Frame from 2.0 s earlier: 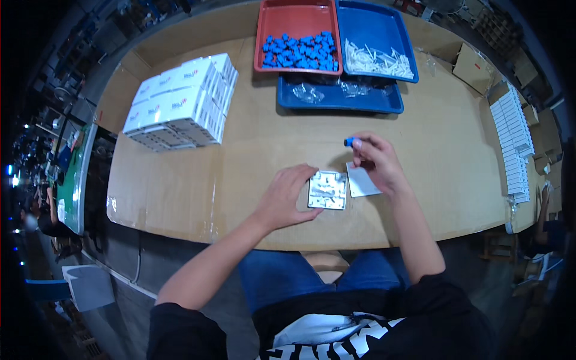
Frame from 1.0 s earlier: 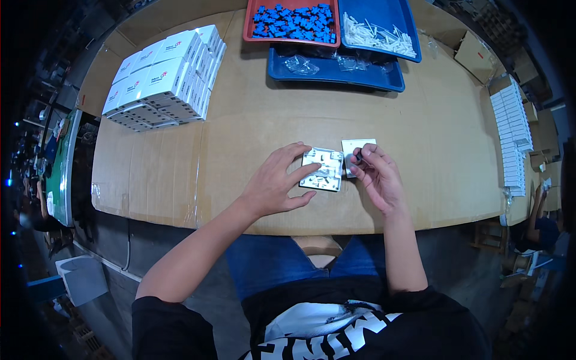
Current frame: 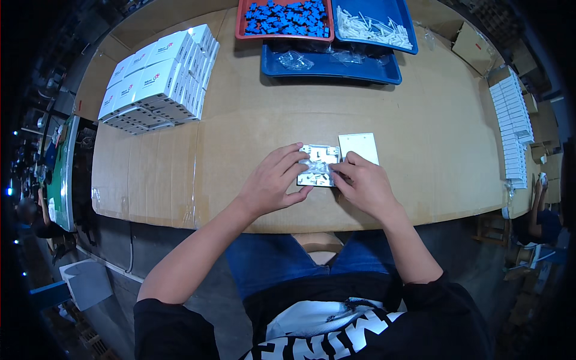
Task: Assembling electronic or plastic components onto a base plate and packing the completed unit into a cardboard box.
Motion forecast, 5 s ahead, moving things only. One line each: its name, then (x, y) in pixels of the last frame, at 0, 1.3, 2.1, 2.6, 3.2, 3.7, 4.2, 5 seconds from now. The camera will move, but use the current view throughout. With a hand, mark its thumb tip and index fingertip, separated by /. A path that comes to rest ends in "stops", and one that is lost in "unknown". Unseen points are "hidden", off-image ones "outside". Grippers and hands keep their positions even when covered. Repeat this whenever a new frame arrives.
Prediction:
left hand: (307, 186)/(306, 169) (308, 184)/(305, 163) (312, 192)/(306, 162) (310, 192)/(307, 171) (310, 190)/(304, 166) (309, 187)/(301, 157) (310, 187)/(304, 151) (313, 185)/(309, 145)
right hand: (337, 175)/(336, 168) (334, 178)/(338, 174) (352, 145)/(343, 143) (332, 185)/(325, 177) (339, 188)/(331, 176) (342, 183)/(336, 170) (359, 150)/(351, 149) (337, 156)/(335, 154)

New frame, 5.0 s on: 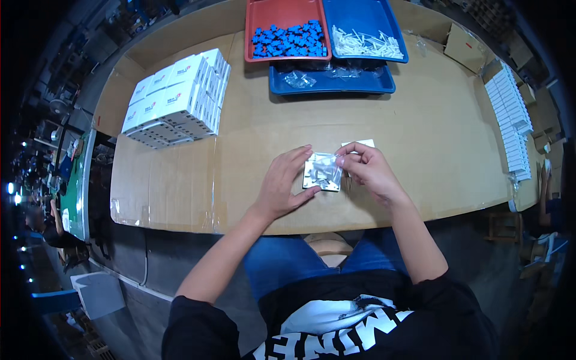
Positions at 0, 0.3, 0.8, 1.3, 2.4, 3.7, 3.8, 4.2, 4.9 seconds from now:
white square plastic base plate: (322, 171) (322, 171) (322, 171) (322, 171) (329, 180) stops
small clear bag of screws: (325, 168) (328, 178) (324, 175) (321, 171) (329, 184) stops
left hand: (320, 189)/(314, 152) (323, 183)/(321, 173) (316, 170)/(314, 161) (311, 165)/(308, 160) (321, 199)/(319, 186) (323, 200)/(316, 166) stops
right hand: (340, 160)/(338, 159) (344, 171)/(342, 166) (334, 170)/(335, 165) (333, 171)/(337, 168) (345, 184)/(344, 180) (370, 158)/(357, 148) (371, 159)/(356, 150) (370, 167)/(349, 155) (365, 163)/(359, 159)

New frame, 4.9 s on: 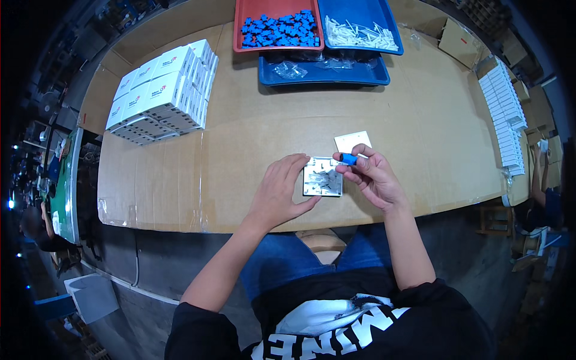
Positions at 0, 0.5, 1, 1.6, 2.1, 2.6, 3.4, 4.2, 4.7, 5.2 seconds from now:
white square plastic base plate: (323, 176) (323, 177) (320, 176) (322, 176) (318, 174) (307, 194) (312, 205) (328, 222) (334, 219) (341, 217)
white square plastic lid: (354, 148) (354, 148) (354, 148) (354, 148) (356, 153) (373, 167) (407, 162) (389, 173) (388, 174) (394, 173)
small blue connector: (348, 159) (333, 157) (309, 164) (311, 160) (313, 156) (310, 188) (332, 212) (340, 239) (348, 234) (357, 230)
small clear bag of screws: (322, 178) (323, 179) hidden hidden (318, 175) (306, 195) (311, 202) (330, 220) (334, 217) (342, 213)
left hand: (315, 197)/(307, 158) (317, 198)/(308, 156) (316, 197)/(305, 154) (314, 197)/(305, 154) (317, 202)/(305, 156) (311, 204)/(289, 164) (283, 192)/(318, 178) (314, 210)/(328, 200) (314, 205)/(332, 194) (318, 198)/(345, 183)
right hand: (359, 157)/(352, 153) (342, 161)/(335, 152) (313, 172)/(312, 161) (314, 178)/(312, 163) (364, 172)/(357, 148) (375, 151)/(371, 150) (430, 165)/(409, 132) (411, 172)/(386, 144) (409, 171)/(385, 145) (422, 166)/(389, 144)

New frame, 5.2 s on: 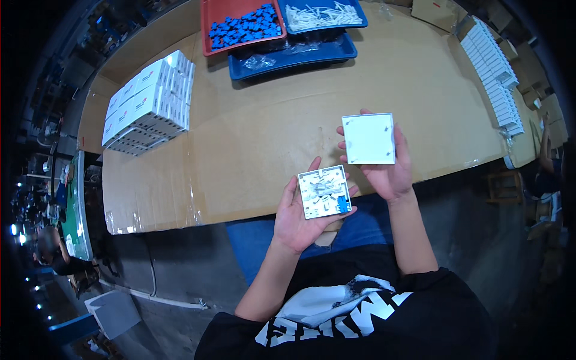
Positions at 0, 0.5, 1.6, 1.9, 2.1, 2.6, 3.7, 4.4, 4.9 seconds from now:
white square plastic base plate: (324, 192) (323, 192) (327, 188) (324, 189) (324, 188) (324, 186) (324, 186) (319, 211) (323, 216)
white square plastic lid: (369, 139) (347, 159) (325, 175) (324, 177) (322, 175) (321, 174) (319, 174) (328, 212) (328, 216)
small blue connector: (342, 203) (340, 203) (343, 197) (341, 199) (341, 195) (340, 193) (339, 191) hidden hidden
left hand: (297, 176)/(323, 158) (300, 177)/(334, 169) (300, 171)/(330, 163) (299, 171)/(329, 165) (299, 169)/(328, 162) (301, 166)/(329, 162) (306, 166)/(331, 163) (294, 183)/(329, 175) (293, 185)/(334, 176)
right hand: (397, 127)/(360, 111) (357, 152)/(333, 139) (325, 183)/(311, 166) (323, 181)/(308, 170) (316, 179)/(305, 170) (314, 171)/(307, 173) (308, 171)/(307, 176) (330, 236)/(313, 193) (332, 249)/(313, 201)

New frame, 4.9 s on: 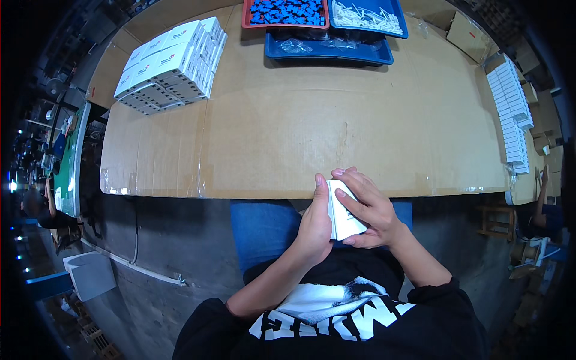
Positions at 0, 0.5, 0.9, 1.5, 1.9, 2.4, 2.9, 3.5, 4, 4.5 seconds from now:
white square plastic base plate: (338, 210) (340, 214) (343, 216) (346, 197) (345, 208) (339, 192) (347, 216) (359, 228) (352, 236) (353, 197)
white square plastic lid: (346, 211) (346, 215) (348, 217) (345, 204) (345, 215) (335, 199) (343, 226) (358, 238) (351, 242) (351, 206)
left hand: (315, 173)/(353, 173) (315, 182)/(351, 172) (320, 180)/(355, 173) (349, 208)/(350, 183) (348, 221)/(350, 192) (323, 195)/(311, 164) (334, 235)/(326, 199) (352, 247)/(355, 218) (344, 255)/(345, 224) (338, 216)/(332, 189)
right hand: (342, 245)/(334, 193) (344, 250)/(333, 196) (345, 252)/(337, 201) (360, 202)/(352, 180) (358, 215)/(354, 196) (349, 214)/(352, 191) (360, 233)/(361, 204) (362, 247)/(372, 218) (358, 253)/(369, 228) (361, 217)/(362, 187)

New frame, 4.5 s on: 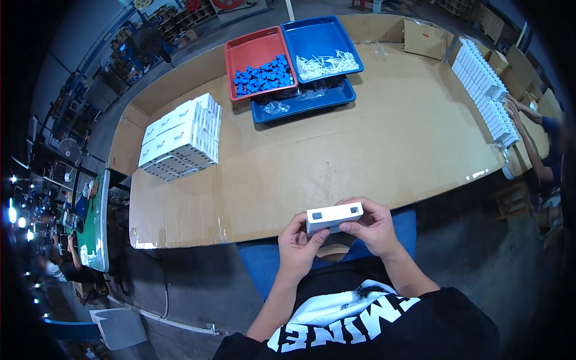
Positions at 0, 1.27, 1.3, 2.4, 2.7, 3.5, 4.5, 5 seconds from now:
white square plastic base plate: (334, 216) (307, 160) (307, 160) (420, 143) (482, 127) (493, 102) hidden hidden
white square plastic lid: (334, 223) (307, 163) (307, 162) (419, 142) (482, 127) (493, 102) hidden hidden
left hand: (326, 234)/(318, 214) (305, 179)/(308, 161) (304, 178)/(308, 158) (359, 182)/(356, 156) (367, 188)/(368, 167) (367, 194)/(360, 171) (373, 182)/(370, 173) (280, 183)/(278, 176)
right hand: (341, 230)/(339, 207) (333, 173)/(327, 153) (331, 172)/(324, 155) (428, 137)/(424, 137) (476, 120)/(493, 126) (486, 96)/(500, 101) (404, 145)/(406, 130) (339, 142)/(335, 138)

